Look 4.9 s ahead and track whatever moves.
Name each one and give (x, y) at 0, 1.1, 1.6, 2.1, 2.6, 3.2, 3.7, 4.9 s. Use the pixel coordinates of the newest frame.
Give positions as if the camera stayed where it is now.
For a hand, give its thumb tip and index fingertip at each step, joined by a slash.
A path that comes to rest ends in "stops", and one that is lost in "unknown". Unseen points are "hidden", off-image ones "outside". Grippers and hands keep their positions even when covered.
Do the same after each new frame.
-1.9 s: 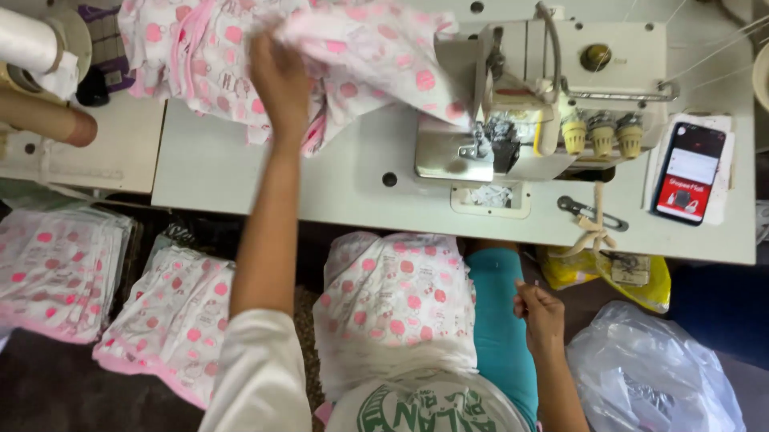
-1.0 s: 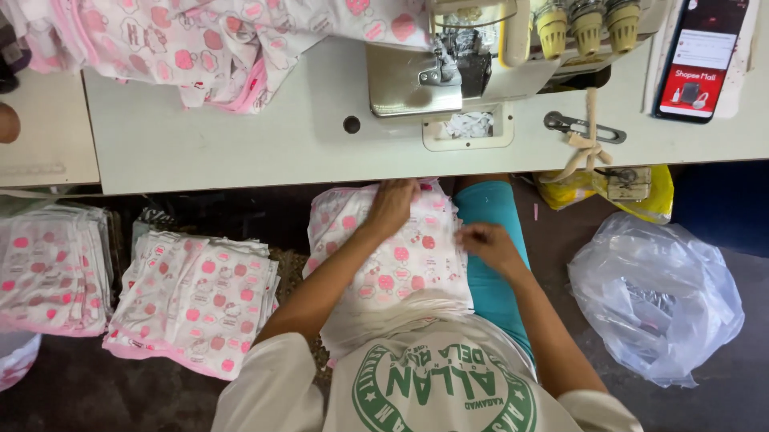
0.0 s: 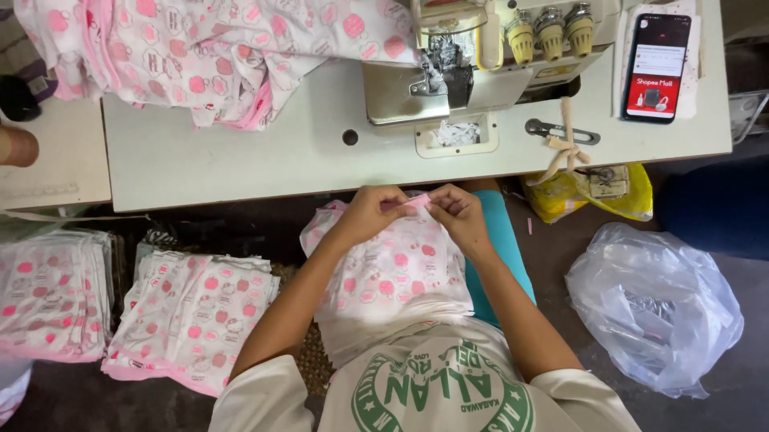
pink-trimmed printed fabric piece: (394, 258) (315, 260) (382, 244) (380, 182) (380, 169) (365, 156) (388, 154) (326, 95)
left hand: (417, 213)/(411, 208) (230, 216)/(220, 213) (282, 192)/(272, 184) (344, 58)/(325, 49) (410, 98)/(411, 98) (428, 112)/(429, 89) (403, 69)/(402, 63) (411, 59)/(390, 23)
right hand: (427, 208)/(427, 198) (415, 290)/(417, 286) (483, 248)/(491, 248) (464, 249)/(481, 242) (429, 141)/(429, 144) (447, 147)/(444, 147) (439, 144)/(437, 146) (433, 140)/(432, 147)

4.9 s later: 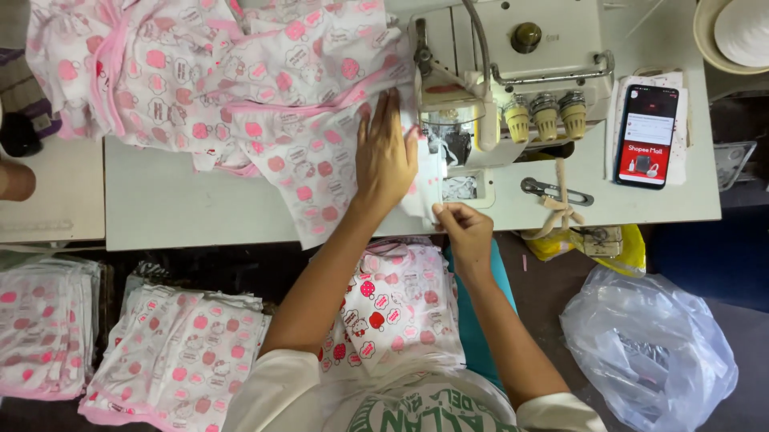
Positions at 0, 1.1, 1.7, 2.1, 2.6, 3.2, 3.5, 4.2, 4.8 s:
pink-trimmed printed fabric piece: (330, 156) (301, 86) (332, 101) stops
pink-trimmed printed fabric piece: (394, 300) (394, 300) (388, 310) (385, 302) (385, 305) (389, 323) (380, 317) (241, 372) (350, 333)
left hand: (415, 128)/(396, 95) (211, 91)/(191, 75) (425, 258)/(432, 249) (380, 333)/(386, 323) (392, 312)/(392, 307) (420, 283)/(415, 278) (397, 275)/(392, 270) (99, 327)/(121, 340) (194, 299)/(199, 295)
right hand: (434, 205)/(432, 211) (430, 345)/(426, 340) (450, 359)/(440, 353) (418, 240)/(435, 227) (420, 238)/(435, 223) (432, 275)/(435, 268) (420, 319)/(419, 303) outside (476, 356)/(482, 359)

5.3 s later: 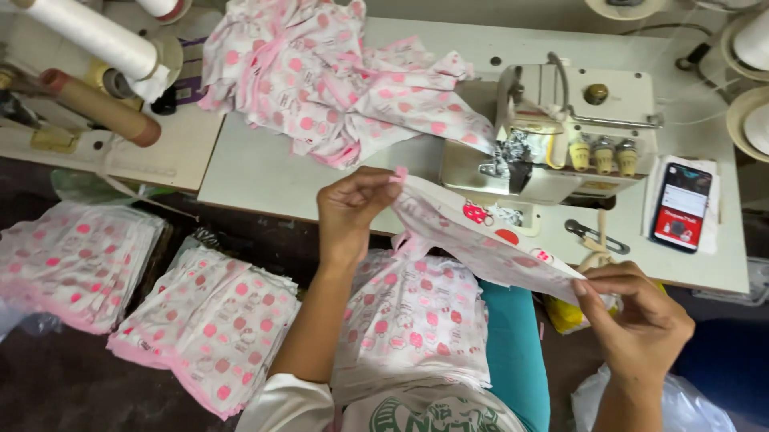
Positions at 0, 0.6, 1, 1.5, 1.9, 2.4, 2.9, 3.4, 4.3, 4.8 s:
pink-trimmed printed fabric piece: (481, 240) (465, 235) (445, 207) (453, 200) (464, 195) (425, 175) (421, 124) (434, 121) (424, 131) (424, 131)
left hand: (398, 188)/(394, 178) (493, 132)/(484, 100) (489, 167)/(486, 167) (496, 178)/(498, 158) (441, 209)/(429, 183) (489, 193)/(484, 159) (484, 126)/(479, 95) (411, 125)/(388, 85) (460, 266)/(453, 261) (451, 261)/(448, 262)
right hand: (573, 281)/(584, 286) (522, 297)/(539, 291) (488, 216)/(495, 210) (509, 217)/(508, 215) (492, 201)/(491, 203) (486, 236)/(485, 238) (502, 180)/(500, 200) (540, 246)/(541, 272) (467, 361)/(463, 356) (492, 291)/(489, 287)

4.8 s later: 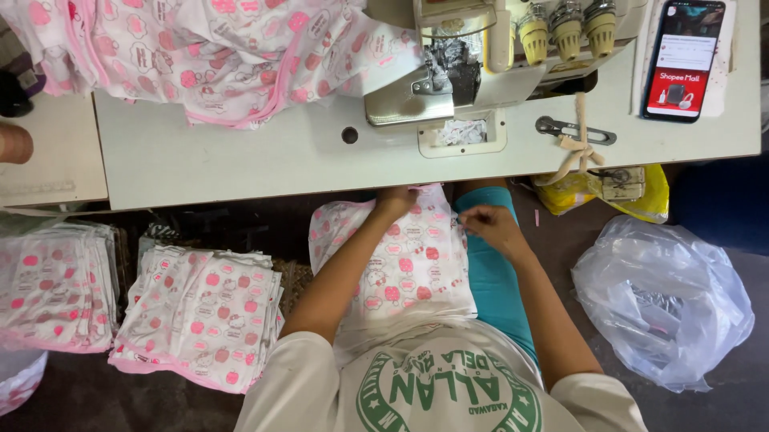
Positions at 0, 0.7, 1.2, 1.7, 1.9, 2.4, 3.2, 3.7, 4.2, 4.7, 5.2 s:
pink-trimmed printed fabric piece: (396, 254) (388, 252) (392, 263) (333, 274) (247, 335) (280, 317) (346, 287) (373, 147) (381, 149) (386, 136) (323, 124)
left hand: (418, 190)/(415, 191) (418, 240)/(419, 241) (410, 203)/(411, 194) (281, 181)/(281, 182) (127, 359)/(121, 368) (109, 274)/(105, 271) (197, 206)/(159, 233) (409, 72)/(403, 66) (446, 105)/(443, 81) (378, 128)/(347, 99) (397, 129)/(399, 110)
right hand: (463, 219)/(460, 215) (431, 200)/(434, 196) (429, 220)/(431, 207) (385, 292)/(403, 299) (383, 334)/(386, 327) (447, 318)/(450, 315) (487, 341)/(512, 341) (447, 151)/(460, 133) (468, 130)/(467, 129) (431, 129)/(433, 133) (417, 182)/(418, 182)

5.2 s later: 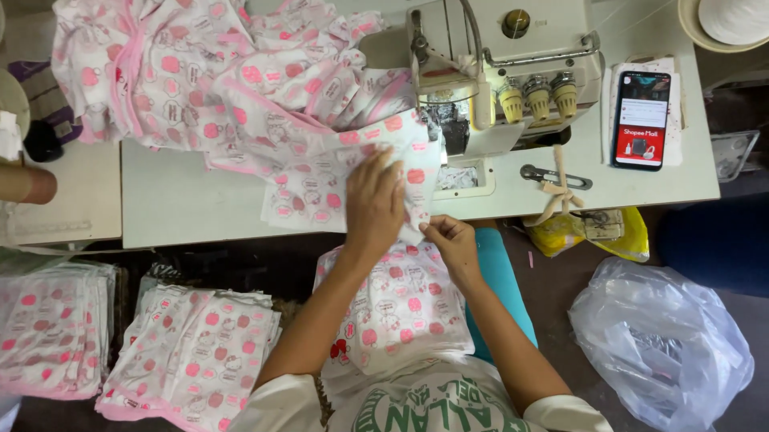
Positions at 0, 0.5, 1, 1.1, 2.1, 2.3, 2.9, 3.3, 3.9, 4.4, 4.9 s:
pink-trimmed printed fabric piece: (336, 174) (329, 131) (309, 84) (299, 92) (315, 161) stops
pink-trimmed printed fabric piece: (402, 306) (402, 306) (402, 306) (402, 306) (396, 308) (394, 301) (389, 300) (393, 304) (393, 292) (360, 279) (349, 249)
left hand: (403, 179)/(404, 163) (412, 131)/(399, 98) (371, 71)/(348, 42) (361, 76)/(344, 42) (422, 263)/(419, 260) (424, 240)/(420, 239) (408, 356)/(406, 344) (425, 296)/(423, 298) (408, 234)/(408, 229) (314, 233)/(307, 235) (177, 287)/(171, 273)
right hand: (419, 226)/(420, 226) (436, 187)/(437, 194) (442, 164)/(454, 196) (452, 174)/(460, 205) (435, 358)/(429, 348) (447, 351)/(443, 340) (425, 237)/(434, 226) (431, 240)/(434, 235) (423, 284)/(420, 274) (408, 338)/(403, 339) (467, 331)/(474, 311)

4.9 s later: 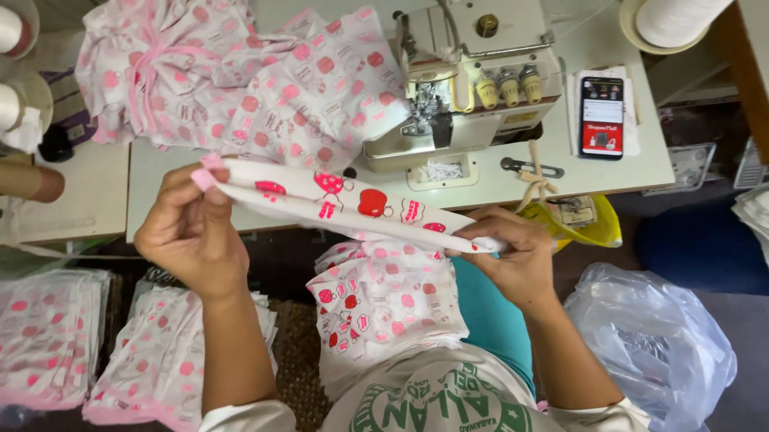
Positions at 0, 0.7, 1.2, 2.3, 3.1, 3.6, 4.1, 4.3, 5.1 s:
pink-trimmed printed fabric piece: (348, 214) (386, 216) (392, 213) (394, 173) (358, 155) (345, 155) (329, 110) (326, 97) (326, 95)
left hand: (218, 184)/(212, 178) (280, 187)/(271, 182) (297, 179)/(290, 174) (435, 137)/(431, 119) (299, 155)/(291, 132) (415, 155)/(402, 135) (394, 86)/(384, 59) (384, 54)/(363, 30) (318, 67)/(296, 48)
right hand: (452, 250)/(458, 237) (504, 215)/(511, 214) (513, 245)/(523, 244) (450, 158)/(450, 158) (412, 191)/(413, 193) (428, 216)/(427, 214) (423, 146)/(427, 164) (425, 142)/(430, 162) (421, 151)/(432, 175)

